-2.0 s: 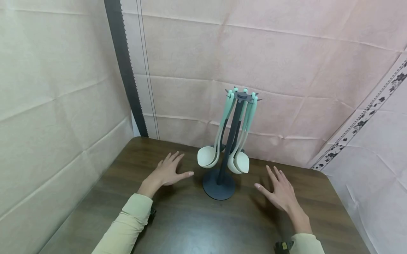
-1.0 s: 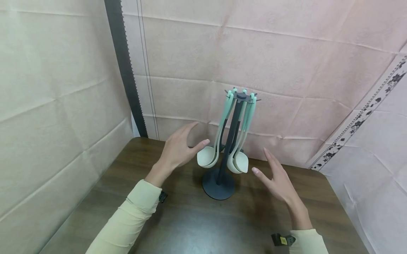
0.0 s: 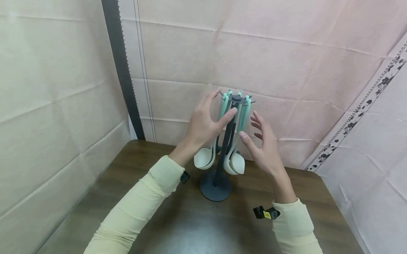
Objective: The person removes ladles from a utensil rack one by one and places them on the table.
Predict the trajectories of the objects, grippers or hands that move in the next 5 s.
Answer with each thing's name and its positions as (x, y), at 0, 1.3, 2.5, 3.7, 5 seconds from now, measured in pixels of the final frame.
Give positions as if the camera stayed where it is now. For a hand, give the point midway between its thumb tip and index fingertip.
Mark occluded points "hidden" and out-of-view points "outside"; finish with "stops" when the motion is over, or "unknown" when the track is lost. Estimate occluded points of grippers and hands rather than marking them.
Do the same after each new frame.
white ladle with mint handle: (241, 137) (241, 138) (241, 139) (251, 138) (267, 152)
left hand: (227, 99) (242, 98) stops
right hand: (246, 122) (244, 115) (246, 115) (254, 113) (266, 124)

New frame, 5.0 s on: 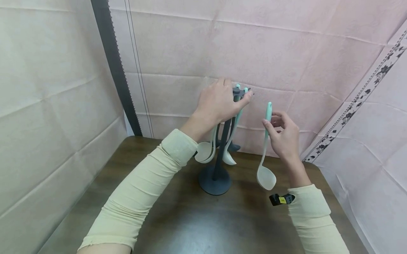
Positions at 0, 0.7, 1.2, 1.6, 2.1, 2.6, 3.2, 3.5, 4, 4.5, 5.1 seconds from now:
white ladle with mint handle: (265, 146) (281, 162) (287, 168) (290, 170) (299, 174) (307, 186) (313, 197) (316, 203) (319, 210) (319, 215) (317, 218)
left hand: (238, 92) (238, 91) (239, 88) (241, 81) (239, 80) stops
right hand: (265, 117) (277, 132) (284, 137) (285, 141) (295, 144) (300, 154) (302, 165) (304, 172) (307, 182) (306, 189) (304, 195)

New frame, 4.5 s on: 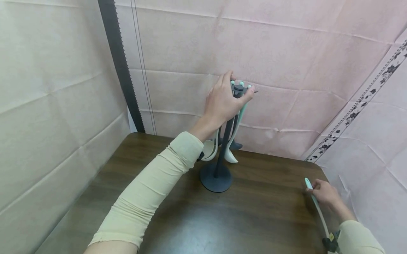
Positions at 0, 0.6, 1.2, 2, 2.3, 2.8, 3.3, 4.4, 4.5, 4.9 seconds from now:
left hand: (241, 79) (241, 79) (241, 78) (241, 79) (241, 78) (242, 79) (241, 79) (241, 85) (239, 84) (231, 80)
right hand: (308, 189) (306, 194) (304, 194) (305, 195) (303, 192) (299, 182) (294, 173) (280, 156) (279, 155) (277, 152)

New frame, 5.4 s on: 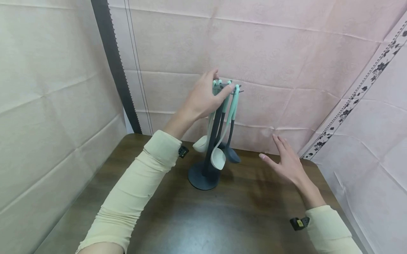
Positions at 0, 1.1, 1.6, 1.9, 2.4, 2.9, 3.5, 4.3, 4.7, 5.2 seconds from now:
left hand: (224, 76) (225, 77) (222, 81) (222, 83) stops
right hand: (267, 144) (242, 119) (232, 103) (229, 100) (229, 100) (231, 100) (232, 100) (232, 100) (234, 101) (235, 102)

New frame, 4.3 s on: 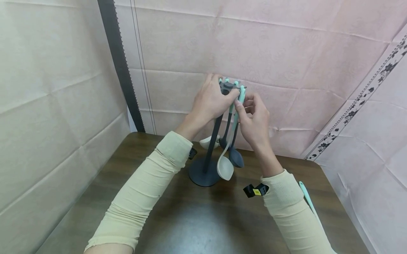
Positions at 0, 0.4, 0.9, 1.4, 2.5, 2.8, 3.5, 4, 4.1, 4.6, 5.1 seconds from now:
white ladle with mint handle: (233, 133) (232, 133) (235, 135) (239, 139) (247, 156) (252, 159) (260, 164) (270, 173) (272, 174) (283, 184) (293, 193)
right hand: (237, 100) (240, 101) (240, 102) (243, 104) (247, 121) (250, 124) (259, 129) (266, 134) (268, 135) (280, 145) (287, 155)

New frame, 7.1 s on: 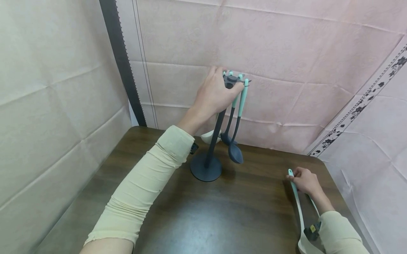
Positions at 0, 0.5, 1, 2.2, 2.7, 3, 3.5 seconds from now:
right hand: (289, 178) (288, 182) (286, 183) (287, 185) (286, 181) (285, 171) (277, 166)

